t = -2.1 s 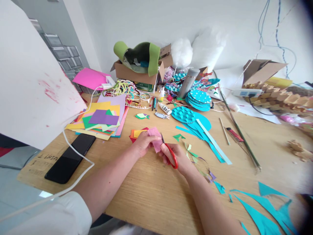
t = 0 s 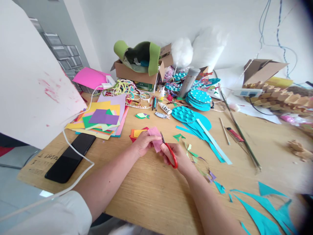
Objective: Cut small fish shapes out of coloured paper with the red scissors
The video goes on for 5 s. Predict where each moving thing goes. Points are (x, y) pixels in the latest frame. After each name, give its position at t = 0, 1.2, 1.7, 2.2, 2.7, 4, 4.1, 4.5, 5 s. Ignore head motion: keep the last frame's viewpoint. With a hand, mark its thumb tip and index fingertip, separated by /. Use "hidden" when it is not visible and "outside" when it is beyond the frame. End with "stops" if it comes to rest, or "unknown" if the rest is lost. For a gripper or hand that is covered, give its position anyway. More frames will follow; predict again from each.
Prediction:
small pink paper sheet: (156, 139) (155, 139) (155, 139) (155, 139) (155, 139) (158, 132) (158, 131) (160, 130) (162, 131)

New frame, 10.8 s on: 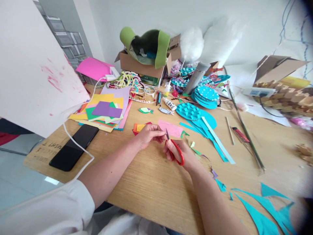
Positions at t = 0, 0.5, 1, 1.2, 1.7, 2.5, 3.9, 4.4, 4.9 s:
small pink paper sheet: (170, 129) (171, 130) (171, 130) (171, 130) (165, 133) (163, 133) stops
left hand: (166, 133)/(163, 136) (167, 134)/(164, 137) (167, 134)/(164, 137) (168, 131)/(164, 136) (165, 127)/(161, 127) (168, 134)/(165, 134) stops
right hand: (164, 141)/(165, 153) (163, 142)/(165, 153) (163, 141)/(166, 153) (163, 141)/(166, 153) (159, 149)/(166, 158) (168, 138)/(166, 152) (164, 141)/(165, 155) stops

